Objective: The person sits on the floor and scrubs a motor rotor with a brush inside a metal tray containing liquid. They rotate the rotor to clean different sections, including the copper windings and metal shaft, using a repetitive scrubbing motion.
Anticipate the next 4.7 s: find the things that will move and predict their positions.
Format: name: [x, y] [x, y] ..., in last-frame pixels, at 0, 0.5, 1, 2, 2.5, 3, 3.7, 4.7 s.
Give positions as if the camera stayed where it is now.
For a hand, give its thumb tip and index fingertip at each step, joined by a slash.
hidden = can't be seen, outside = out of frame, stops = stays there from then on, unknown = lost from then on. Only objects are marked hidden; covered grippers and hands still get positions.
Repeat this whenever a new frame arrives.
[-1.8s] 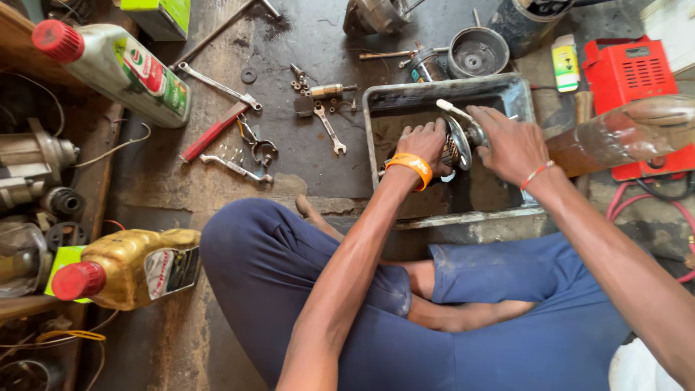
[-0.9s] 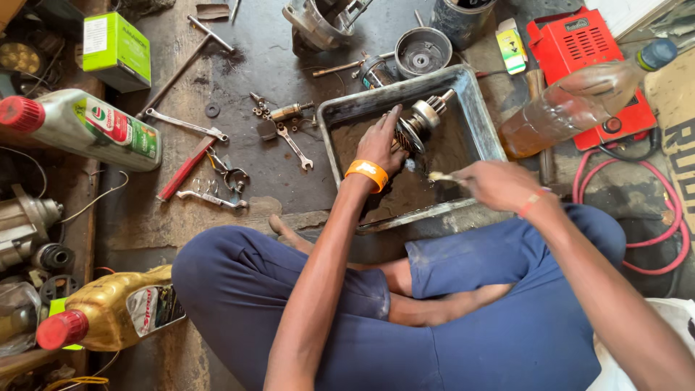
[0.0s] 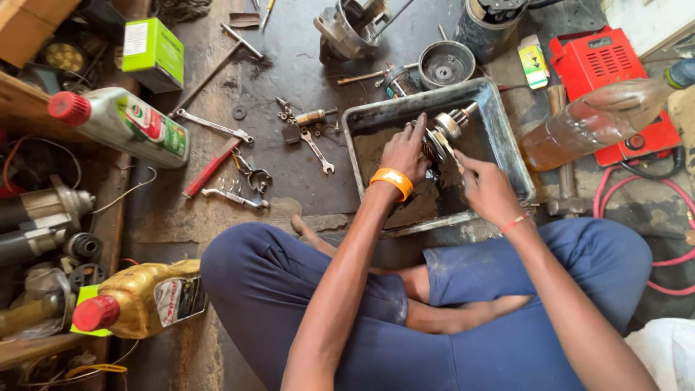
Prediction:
small cream-colored toothbrush: [455, 159] [446, 146] [470, 173] [450, 159] [444, 152] [485, 176] [458, 142] [465, 141]
left hand: [425, 163]/[420, 111] [426, 159]/[407, 106] [412, 141]/[408, 128] [416, 179]/[406, 140] [417, 180]/[409, 138] [421, 179]/[405, 131] [411, 153]/[407, 128] [424, 177]/[415, 129]
right hand: [460, 161]/[452, 144] [464, 168]/[458, 153] [474, 172]/[468, 159] [455, 165]/[448, 148] [456, 170]/[452, 156] [478, 179]/[475, 168] [469, 154]/[458, 131] [470, 159]/[467, 140]

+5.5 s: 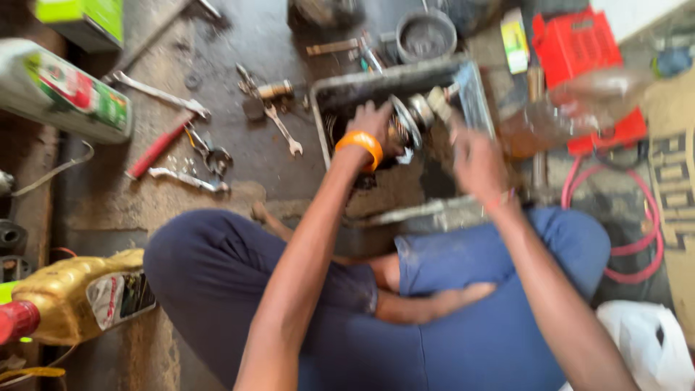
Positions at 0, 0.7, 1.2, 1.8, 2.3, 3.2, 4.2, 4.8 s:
metal motor rotor with copper windings: [399, 126] [404, 133] [402, 130] [402, 127] [401, 125] [408, 140] stops
small cream-colored toothbrush: [451, 119] [458, 129] [459, 119] [463, 114] [466, 114] [463, 135] [453, 136] [463, 128]
left hand: [402, 155]/[391, 98] [405, 162]/[396, 105] [400, 159]/[393, 114] [398, 128]/[389, 105] [391, 132]/[389, 107] [402, 139]/[401, 114] [406, 163]/[399, 122] [409, 166]/[398, 122]
right hand: [465, 138]/[457, 135] [457, 141]/[453, 120] [463, 141]/[457, 121] [465, 137]/[462, 112] [468, 138]/[466, 119] [472, 151]/[468, 133] [460, 152]/[459, 130] [463, 152]/[461, 129]

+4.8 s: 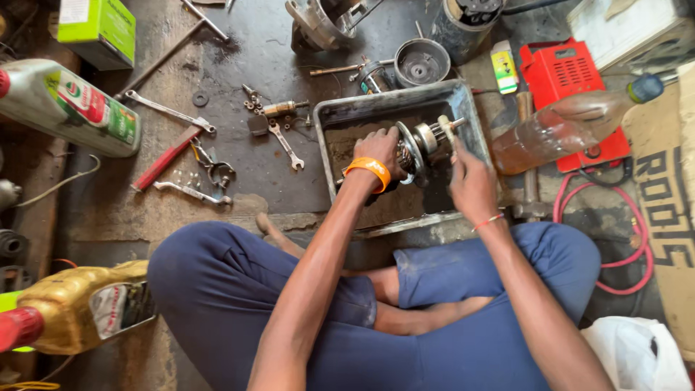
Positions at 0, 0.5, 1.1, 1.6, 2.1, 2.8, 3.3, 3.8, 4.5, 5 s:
metal motor rotor with copper windings: [403, 150] [402, 146] [399, 143] [404, 146] [406, 149] [406, 152] [407, 149] [400, 141] [404, 139] [402, 136]
small cream-colored toothbrush: [454, 141] [446, 148] [448, 181] [449, 141] [459, 141] [452, 147] [450, 149] [454, 136] stops
left hand: [405, 178]/[393, 136] [407, 175]/[395, 128] [401, 159]/[391, 122] [398, 170]/[393, 124] [406, 178]/[398, 126] [406, 179]/[398, 133] [404, 179]/[398, 129] [398, 159]/[393, 128] [396, 152]/[395, 115] [401, 165]/[392, 119]
right hand: [455, 164]/[453, 142] [453, 161]/[451, 141] [464, 185]/[454, 174] [456, 154]/[452, 136] [462, 161]/[459, 141] [462, 156]/[457, 136] [458, 164]/[455, 142] [457, 156]/[457, 137] [453, 156]/[450, 130] [456, 155]/[454, 135]

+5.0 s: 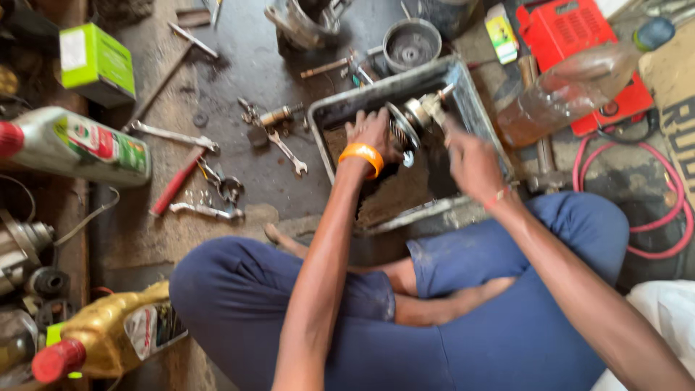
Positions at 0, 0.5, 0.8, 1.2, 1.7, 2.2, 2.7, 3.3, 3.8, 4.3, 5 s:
metal motor rotor with copper windings: [397, 129] [401, 139] [399, 133] [401, 133] [394, 136] [398, 136] [397, 142] [402, 138] [398, 141] [407, 149] [403, 144]
small cream-colored toothbrush: [444, 124] [445, 136] [453, 125] [471, 158] [448, 133] [442, 120] [444, 134] [448, 135] [452, 177] [464, 191] [446, 166]
left hand: [400, 159]/[386, 114] [403, 166]/[387, 115] [402, 161]/[387, 114] [403, 162]/[386, 115] [386, 131]/[381, 123] [388, 153]/[385, 118] [401, 170]/[387, 123] [407, 167]/[391, 120] [393, 134]/[389, 125] [395, 141]/[416, 124] [428, 170]/[416, 121]
right hand: [453, 144]/[449, 122] [454, 139]/[449, 118] [455, 147]/[449, 129] [471, 161]/[462, 148] [456, 143]/[450, 128] [446, 143]/[441, 121] [448, 153]/[443, 130] [463, 145]/[454, 123] [459, 183]/[453, 172] [475, 199]/[471, 188] [465, 162]/[449, 151]

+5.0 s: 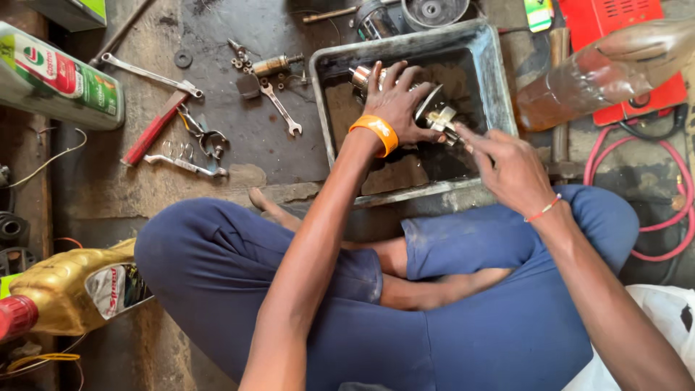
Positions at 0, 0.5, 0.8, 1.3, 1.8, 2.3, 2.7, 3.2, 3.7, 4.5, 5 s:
small cream-colored toothbrush: [462, 137] [472, 106] [473, 116] [473, 116] [449, 118] [439, 104] [476, 115] [438, 105] [446, 95] [468, 110] [472, 110]
left hand: [438, 139]/[430, 79] [441, 127]/[426, 78] [433, 143]/[426, 81] [417, 99]/[427, 81] [429, 131]/[412, 93] [427, 126]/[411, 86] [417, 112]/[406, 81] [405, 96]/[408, 73] [406, 120]/[415, 75] [412, 122]/[417, 74] [417, 137]/[412, 84]
right hand: [484, 134]/[468, 119] [483, 132]/[466, 110] [488, 135]/[471, 110] [483, 146]/[467, 111] [460, 134]/[444, 106] [460, 132]/[445, 107] [487, 142]/[481, 139] [451, 121]/[442, 97] [466, 128]/[453, 105] [467, 131]/[462, 109] [480, 129]/[475, 103]

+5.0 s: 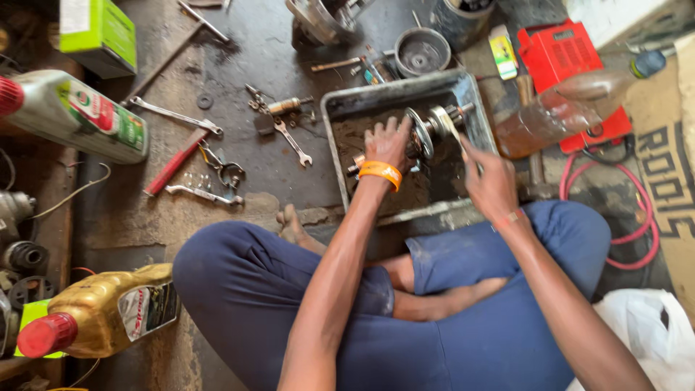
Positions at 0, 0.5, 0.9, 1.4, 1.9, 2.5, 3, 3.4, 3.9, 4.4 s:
metal motor rotor with copper windings: [410, 139] [409, 135] [403, 126] [408, 135] [407, 129] [405, 124] [407, 126] [409, 127] [409, 127] [415, 131]
small cream-colored toothbrush: [459, 139] [447, 138] [454, 161] [462, 136] [461, 141] [459, 132] [461, 137] [434, 158] [430, 133] [437, 140]
left hand: [412, 164]/[408, 120] [412, 162]/[406, 119] [405, 141]/[397, 103] [399, 140]/[411, 119] [429, 166]/[415, 111] [431, 146]/[416, 112] [424, 157]/[419, 111] [421, 153]/[411, 109] [423, 152]/[414, 108] [425, 153]/[416, 117]
right hand: [467, 155]/[461, 134] [463, 161]/[457, 144] [457, 169]/[456, 158] [475, 149]/[465, 132] [472, 156]/[461, 139] [471, 148]/[459, 133] [466, 145]/[453, 130] [435, 171]/[434, 148] [436, 150]/[432, 146] [430, 158]/[429, 154]

